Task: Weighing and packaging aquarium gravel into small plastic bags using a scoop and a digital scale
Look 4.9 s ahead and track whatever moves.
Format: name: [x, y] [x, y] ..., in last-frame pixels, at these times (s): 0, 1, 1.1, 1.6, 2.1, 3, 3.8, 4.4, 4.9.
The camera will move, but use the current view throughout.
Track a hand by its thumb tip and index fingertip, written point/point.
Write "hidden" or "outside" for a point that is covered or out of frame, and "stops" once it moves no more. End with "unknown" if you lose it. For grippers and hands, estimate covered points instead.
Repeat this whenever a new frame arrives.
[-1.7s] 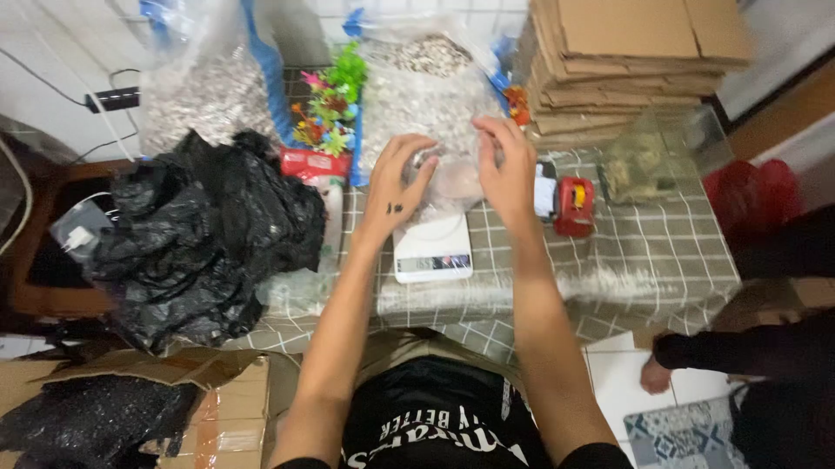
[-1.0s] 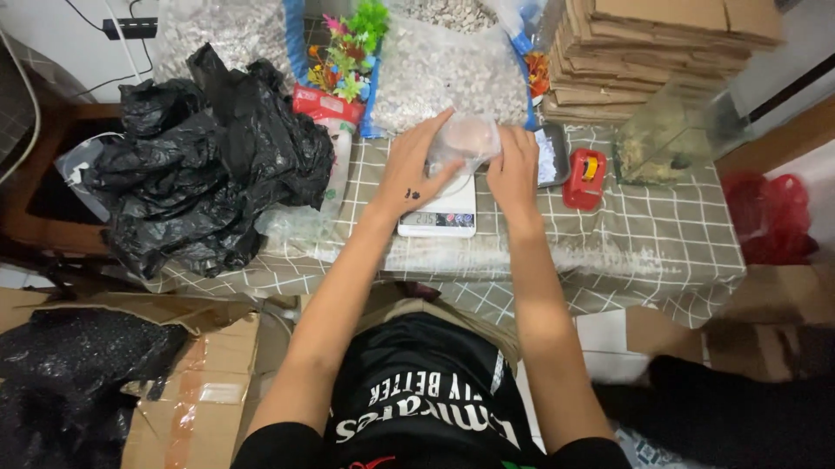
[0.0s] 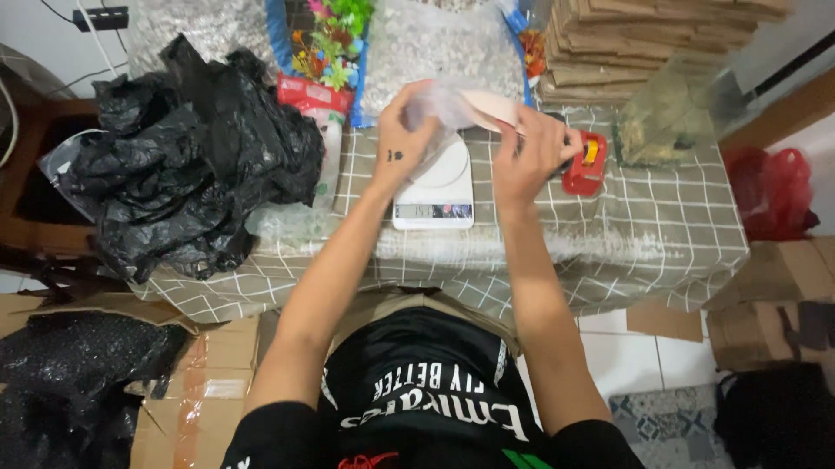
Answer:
small clear plastic bag of gravel: [433, 117] [424, 113] [429, 112] [435, 125] [440, 129] [428, 99] [440, 103] [445, 102] [450, 102]
pale pink plastic scoop: [493, 112] [519, 166] [515, 168] [512, 148] [466, 101] [478, 41] [510, 72] [477, 69] [476, 79]
left hand: [431, 118]/[435, 85] [408, 89]/[417, 69] [421, 91]/[423, 66] [396, 101]/[394, 64] [436, 134]/[418, 78] [387, 80]/[402, 40] [396, 91]/[409, 79] [414, 99]/[422, 95] [422, 107]/[428, 95]
right hand: [515, 113]/[517, 109] [538, 185]/[534, 181] [544, 190]/[540, 179] [500, 161]/[508, 152] [475, 114]/[462, 90] [455, 52]/[463, 19] [496, 111]/[521, 80] [478, 107]/[484, 95] [478, 110]/[478, 103]

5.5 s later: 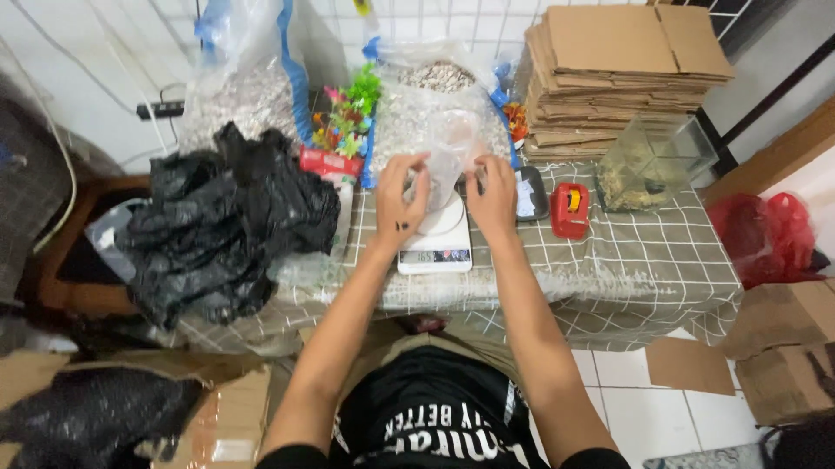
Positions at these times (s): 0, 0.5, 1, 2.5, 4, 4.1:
small clear plastic bag of gravel: [444, 159] [438, 156] [437, 163] [429, 185] stops
pale pink plastic scoop: [461, 137] [495, 131] [487, 115] [479, 138] [486, 133] [497, 134]
left hand: [428, 171]/[432, 154] [418, 162]/[420, 148] [434, 126]/[438, 140] [433, 165]/[425, 152] [394, 157]/[404, 150] [397, 158]/[406, 151]
right hand: [467, 175]/[475, 164] [492, 158]/[530, 130] [466, 122]/[473, 123] [443, 153]/[447, 142] [522, 138]/[516, 135] [542, 140]/[524, 132]

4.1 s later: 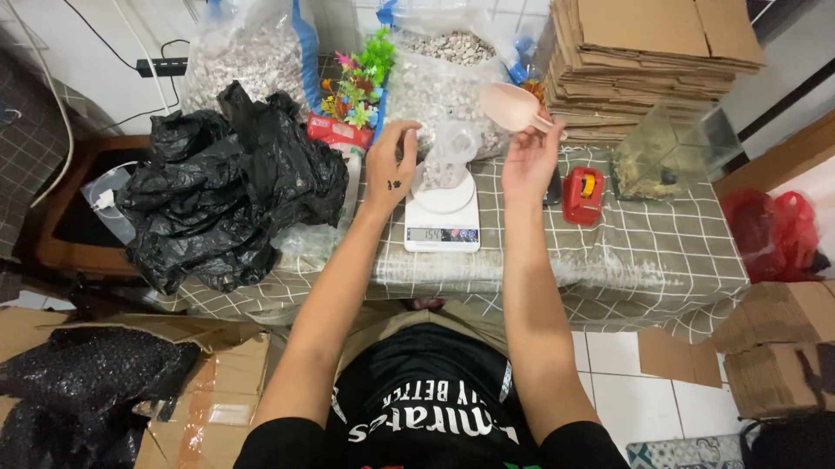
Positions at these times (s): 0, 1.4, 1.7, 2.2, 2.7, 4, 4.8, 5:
small clear plastic bag of gravel: [446, 158] [445, 177] [451, 170] [455, 175] [459, 175] [443, 168] [447, 168] [449, 162]
pale pink plastic scoop: [515, 111] [479, 151] [490, 147] [494, 151] [505, 148] [504, 141] [533, 126] [534, 128]
left hand: [411, 130]/[421, 123] [451, 165]/[449, 153] [446, 159]/[450, 138] [447, 168]/[452, 162] [436, 174]/[464, 148] [402, 124]/[412, 110] [424, 138]/[443, 126] [459, 169]/[455, 130]
right hand: [562, 119]/[544, 110] [509, 121]/[499, 116] [521, 119]/[517, 114] [522, 119]/[514, 123] [545, 122]/[534, 126] [556, 124]/[542, 125] [590, 125]/[573, 130] [592, 127]/[575, 132]

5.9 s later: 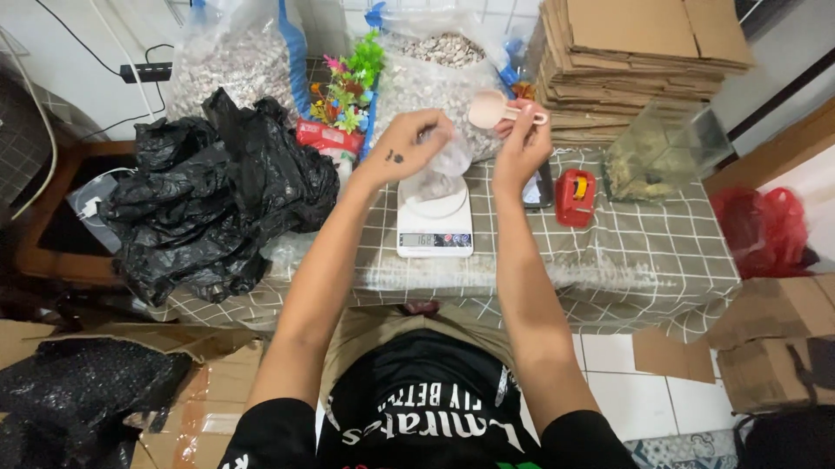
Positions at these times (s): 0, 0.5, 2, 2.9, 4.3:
pale pink plastic scoop: [494, 111] [507, 107] [512, 116] [509, 128] [467, 158]
left hand: [445, 133]/[453, 138] [438, 115]/[444, 126] [440, 170]/[433, 118] [416, 138]/[424, 129] [422, 177]/[428, 148]
right hand: [532, 108]/[519, 103] [542, 108]/[533, 99] [561, 118]/[545, 108] [569, 117]/[545, 121] [501, 131]/[498, 132]

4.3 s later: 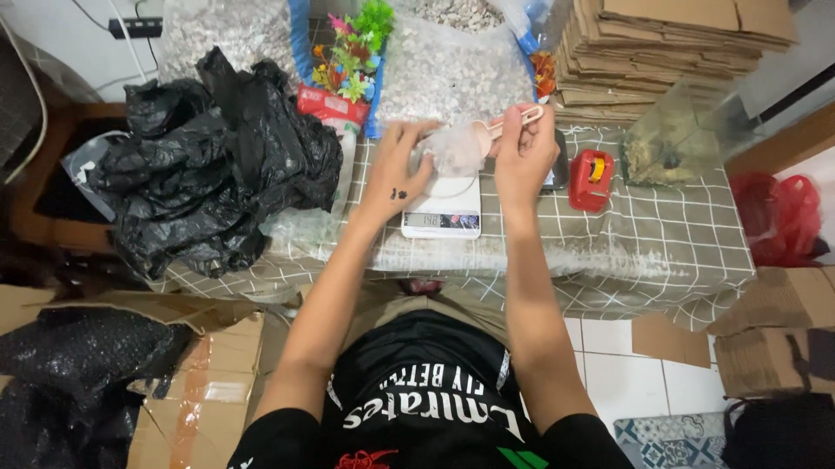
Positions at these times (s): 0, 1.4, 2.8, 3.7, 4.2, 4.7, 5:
small clear plastic bag of gravel: [453, 154] [458, 148] [450, 158] [448, 161] [448, 161] [454, 123] [451, 144]
pale pink plastic scoop: [479, 138] [544, 121] [546, 120] [534, 128] [526, 133] [541, 100] [536, 102]
left hand: [429, 156]/[437, 125] [452, 158]/[452, 119] [443, 159]/[437, 114] [419, 125]/[423, 112] [466, 128]/[453, 112] [446, 83]/[436, 102] [458, 110]/[452, 107]
right hand: [516, 109]/[513, 111] [610, 119]/[602, 122] [617, 120]/[606, 124] [612, 120]/[598, 123] [596, 124]/[580, 130] [605, 100]/[592, 98] [597, 101]/[584, 102]

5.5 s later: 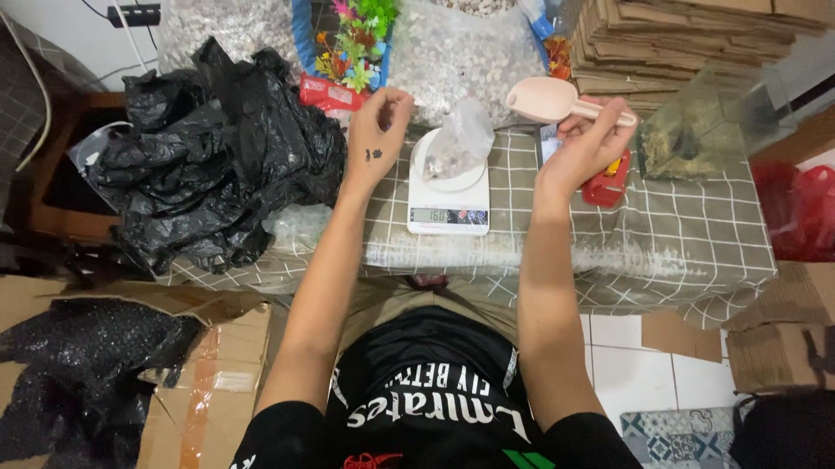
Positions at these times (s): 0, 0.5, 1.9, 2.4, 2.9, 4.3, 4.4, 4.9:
small clear plastic bag of gravel: [457, 143] [457, 143] [453, 116] [456, 138] [456, 138] [446, 147] [446, 149] [459, 141]
pale pink plastic scoop: [553, 102] [553, 104] [544, 89] [553, 91] [552, 91] [497, 129] [494, 130] [499, 119]
left hand: [408, 100]/[410, 111] [413, 103]/[416, 105] [438, 98]/[454, 87] [422, 141]/[421, 88] [392, 118]/[402, 113] [469, 99]/[458, 115] [470, 101]/[455, 113] [461, 127]/[451, 101]
right hand: [620, 105]/[603, 106] [621, 104]/[606, 107] [566, 92]/[558, 90] [578, 96]/[570, 93] [583, 96]/[574, 95] [549, 100]/[539, 96] [542, 100]/[532, 96] [558, 103]/[544, 97]

